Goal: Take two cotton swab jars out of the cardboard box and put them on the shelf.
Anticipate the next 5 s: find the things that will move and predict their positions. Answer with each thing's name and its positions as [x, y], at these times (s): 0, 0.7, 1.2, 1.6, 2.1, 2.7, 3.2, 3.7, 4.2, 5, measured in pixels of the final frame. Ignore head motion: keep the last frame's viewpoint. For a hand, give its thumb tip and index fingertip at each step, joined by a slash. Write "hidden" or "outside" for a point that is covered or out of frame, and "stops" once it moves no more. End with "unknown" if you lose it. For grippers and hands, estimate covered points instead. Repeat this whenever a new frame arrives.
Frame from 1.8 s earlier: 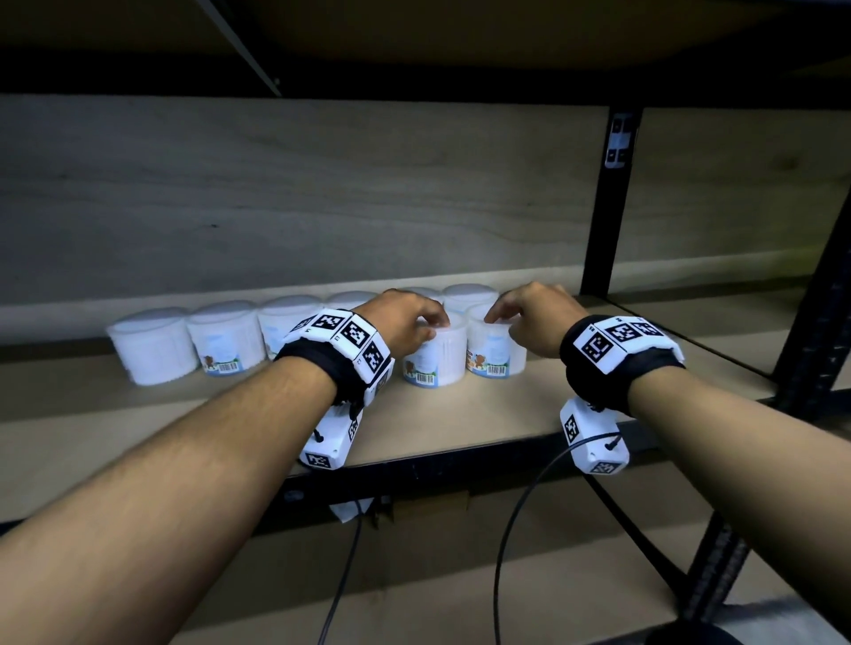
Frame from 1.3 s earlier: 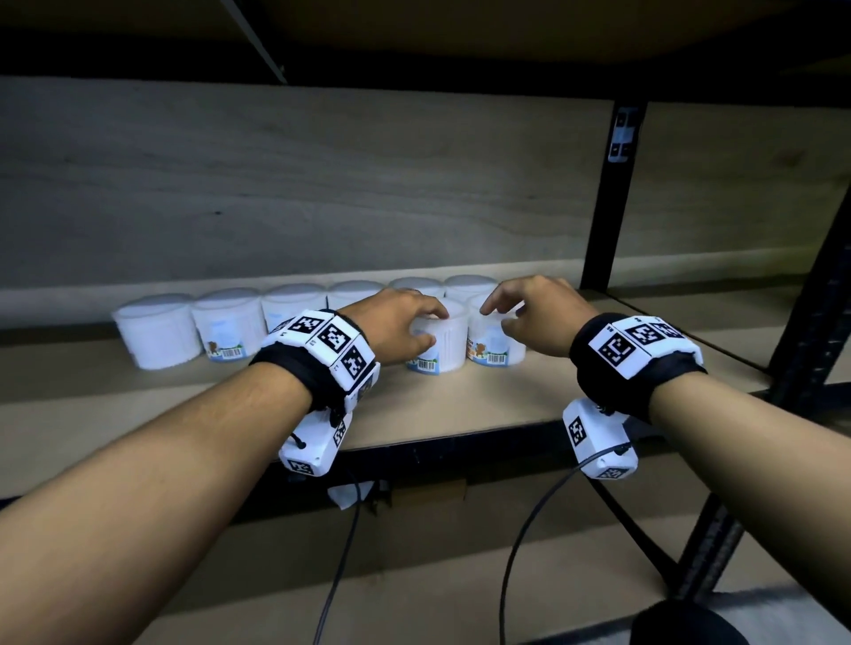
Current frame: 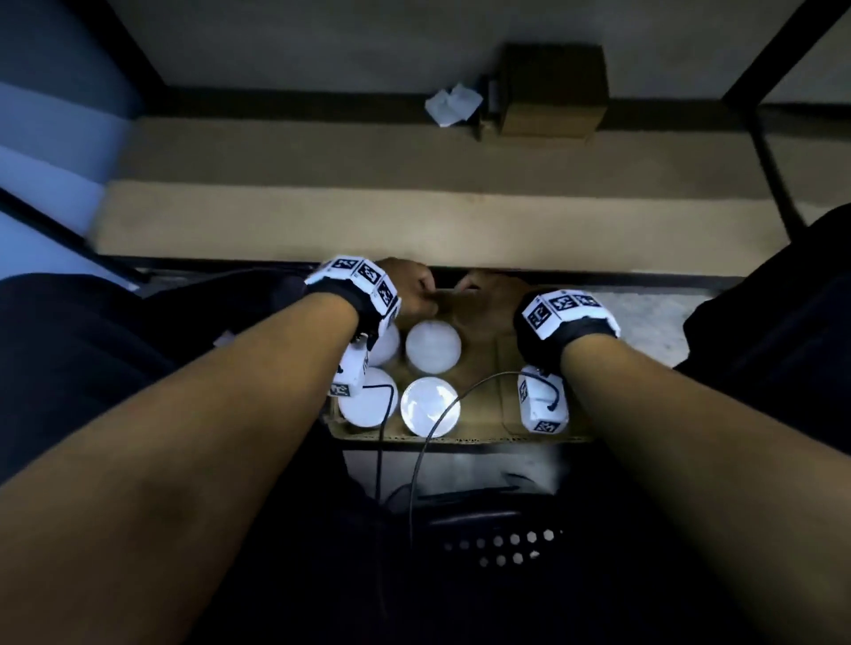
white cotton swab jar: [433, 346] [423, 339] [427, 335] [442, 310] [490, 262] outside hidden outside outside outside
white cotton swab jar: [384, 344] [397, 343] [404, 342] [412, 317] [429, 267] [457, 19] hidden outside outside outside
left hand: [444, 315]/[432, 306] [416, 357]/[410, 317] [410, 348]/[398, 310] [416, 345]/[405, 304] [433, 299]/[444, 232] [520, 43]/outside unknown
right hand: [447, 322]/[457, 305] [409, 370]/[428, 321] [412, 366]/[436, 313] [428, 340]/[448, 284] [476, 283]/[494, 203] outside unknown

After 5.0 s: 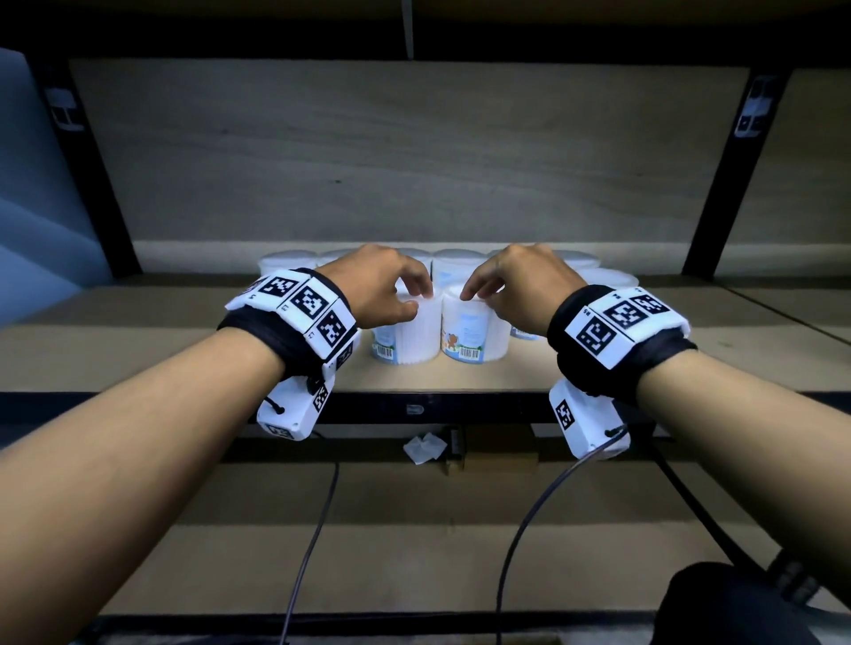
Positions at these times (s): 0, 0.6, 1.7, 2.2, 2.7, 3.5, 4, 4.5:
white cotton swab jar: [475, 324] [469, 311] [473, 290] stops
white cotton swab jar: [406, 327] [410, 312] [409, 289] stops
left hand: [415, 303]/[431, 293] [414, 284]/[430, 276] [421, 451]/[423, 454] outside outside outside outside outside
right hand: [502, 290]/[464, 301] [503, 281]/[456, 279] [472, 453]/[500, 465] outside outside outside outside outside/[431, 639]

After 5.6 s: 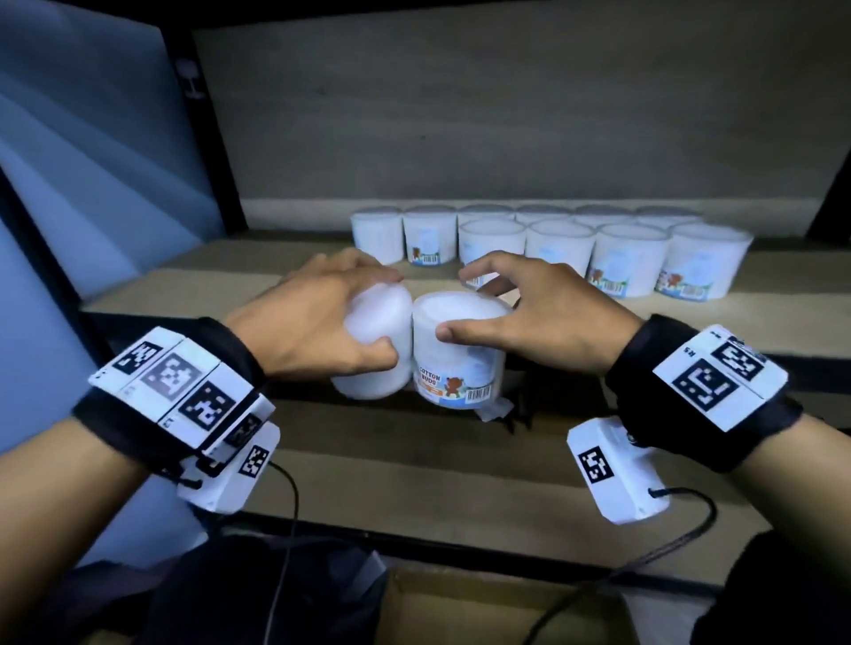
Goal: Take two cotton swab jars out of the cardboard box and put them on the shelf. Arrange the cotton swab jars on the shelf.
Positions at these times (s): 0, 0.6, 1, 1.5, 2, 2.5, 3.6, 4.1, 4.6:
white cotton swab jar: [459, 350] [410, 258] [405, 269] [398, 264] [406, 255] [413, 242] [484, 213] stops
white cotton swab jar: [375, 343] [343, 266] [346, 277] [345, 278] [352, 265] [360, 253] hidden [409, 225] [409, 225]
left hand: [390, 347]/[403, 279] [371, 262]/[374, 218] [373, 272]/[373, 232] [356, 267]/[371, 251] [359, 254]/[377, 243] [367, 243]/[380, 233] [519, 211]/[523, 197] [644, 231]/[643, 207] [663, 247]/[654, 223]
right hand: [440, 331]/[454, 278] [390, 244]/[432, 210] [389, 255]/[433, 230] [429, 267]/[403, 256] [422, 250]/[401, 250] [433, 232]/[409, 236] [624, 183]/[600, 182] [680, 226]/[679, 202] [671, 239]/[662, 223]

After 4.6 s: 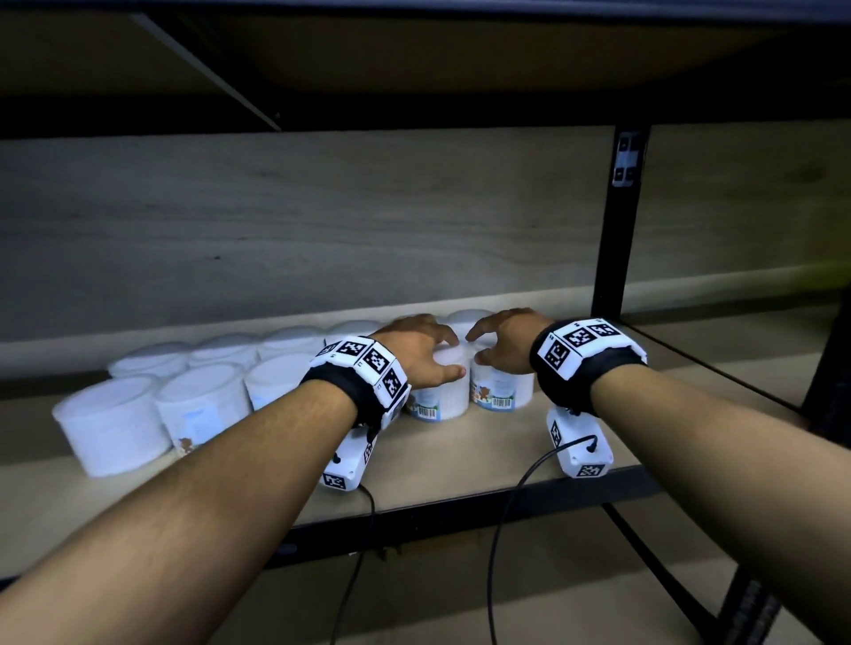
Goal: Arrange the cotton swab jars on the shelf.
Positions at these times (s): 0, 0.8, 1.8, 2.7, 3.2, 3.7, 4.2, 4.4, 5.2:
white cotton swab jar: [503, 379] [525, 407] [550, 433] [547, 434] [548, 437] [549, 440] [553, 441] [554, 442] [523, 449]
white cotton swab jar: [439, 386] [451, 416] [460, 437] [458, 444] [457, 441] [457, 440] [459, 440] [460, 442] [452, 444]
left hand: [462, 369]/[454, 339] [478, 398]/[471, 369] [471, 427]/[486, 374] [515, 410]/[459, 386] [475, 426]/[490, 387] [497, 413]/[476, 387] [507, 416]/[469, 386] [510, 398]/[470, 379] [304, 403]/[307, 363]
right hand: [470, 356]/[463, 337] [495, 376]/[481, 355] [508, 399]/[529, 364] [561, 411]/[505, 383] [514, 406]/[515, 383] [526, 409]/[514, 381] [533, 407]/[514, 379] [525, 401]/[514, 381] [342, 380]/[344, 347]

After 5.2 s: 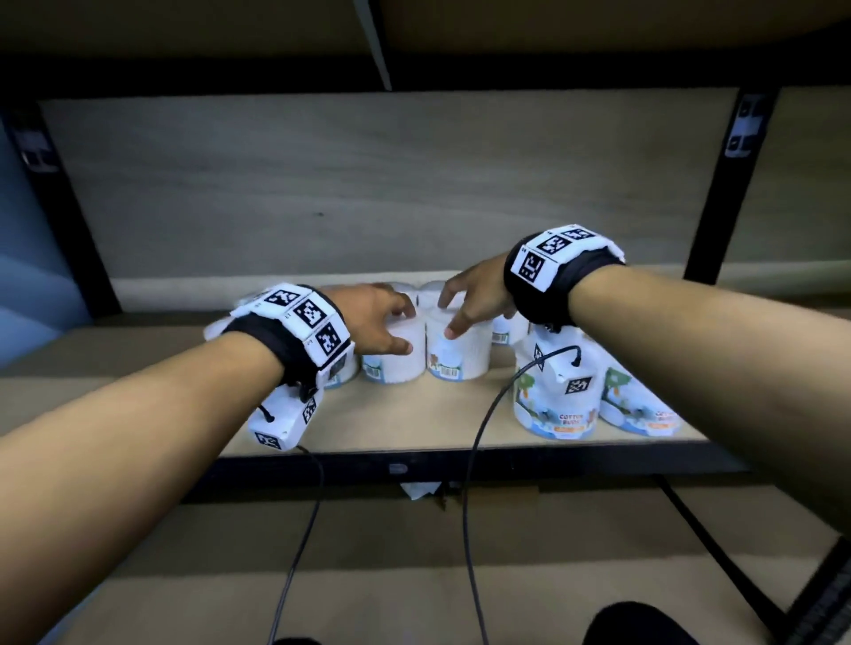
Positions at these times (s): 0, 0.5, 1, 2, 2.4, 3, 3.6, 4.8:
white cotton swab jar: [459, 347] [461, 347] [462, 352] [469, 376] [468, 379] [464, 384] [464, 385] [470, 393]
white cotton swab jar: [394, 351] [393, 349] [392, 355] [383, 387] [382, 387] [379, 389] [378, 387] [385, 391]
left hand: [412, 346]/[410, 312] [409, 340]/[409, 306] [410, 346]/[411, 312] [404, 380]/[417, 329] [385, 364]/[417, 340] [420, 354]/[379, 334] [381, 370]/[412, 336] [421, 373]/[396, 343]
right hand: [447, 329]/[444, 300] [451, 329]/[436, 307] [457, 335]/[437, 314] [436, 360]/[447, 328] [445, 371]/[455, 340] [486, 377]/[439, 358] [447, 376]/[452, 347] [469, 383]/[451, 350]

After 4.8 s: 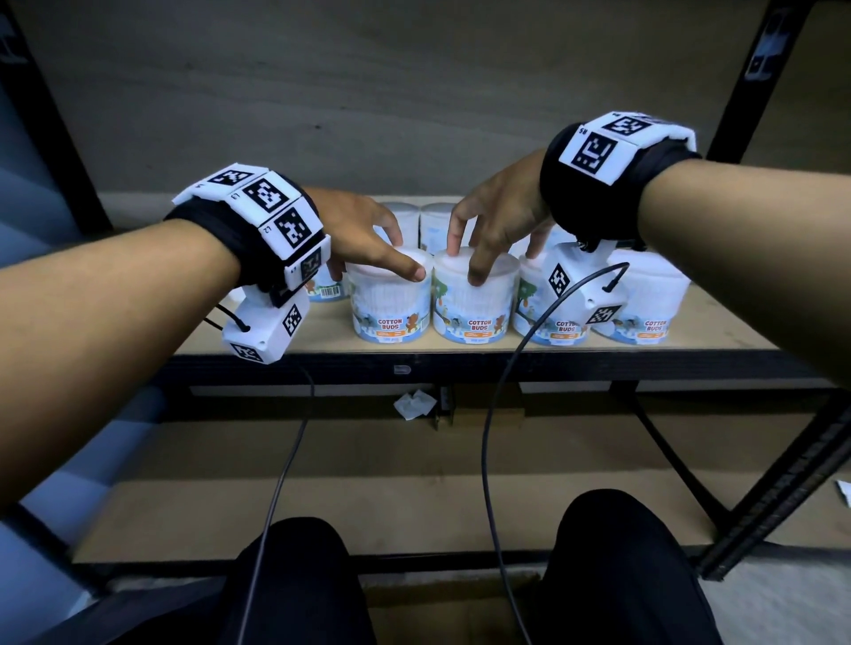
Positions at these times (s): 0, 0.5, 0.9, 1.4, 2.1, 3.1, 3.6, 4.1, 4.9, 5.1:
white cotton swab jar: [328, 282] [328, 282] [328, 282] [310, 260] [310, 260] [289, 293] stops
white cotton swab jar: [240, 247] [240, 247] [240, 247] [219, 252] [217, 254] [154, 295] [157, 296] [152, 298] [148, 295] [155, 294]
left hand: [428, 277]/[401, 254] [365, 227]/[344, 218] [273, 260]/[273, 208] [274, 255]/[280, 218] [272, 252]/[278, 222] [240, 285]/[257, 249] [216, 275]/[250, 250] [257, 264]/[219, 256] [202, 286]/[255, 254] [210, 283]/[254, 253]
right hand: [474, 287]/[456, 260] [433, 236]/[443, 221] [338, 220]/[351, 183] [295, 238]/[290, 209] [308, 247]/[292, 225] [275, 279]/[278, 254] [276, 282]/[280, 259] [297, 281]/[270, 262] [270, 278]/[277, 261] [270, 275]/[280, 258]

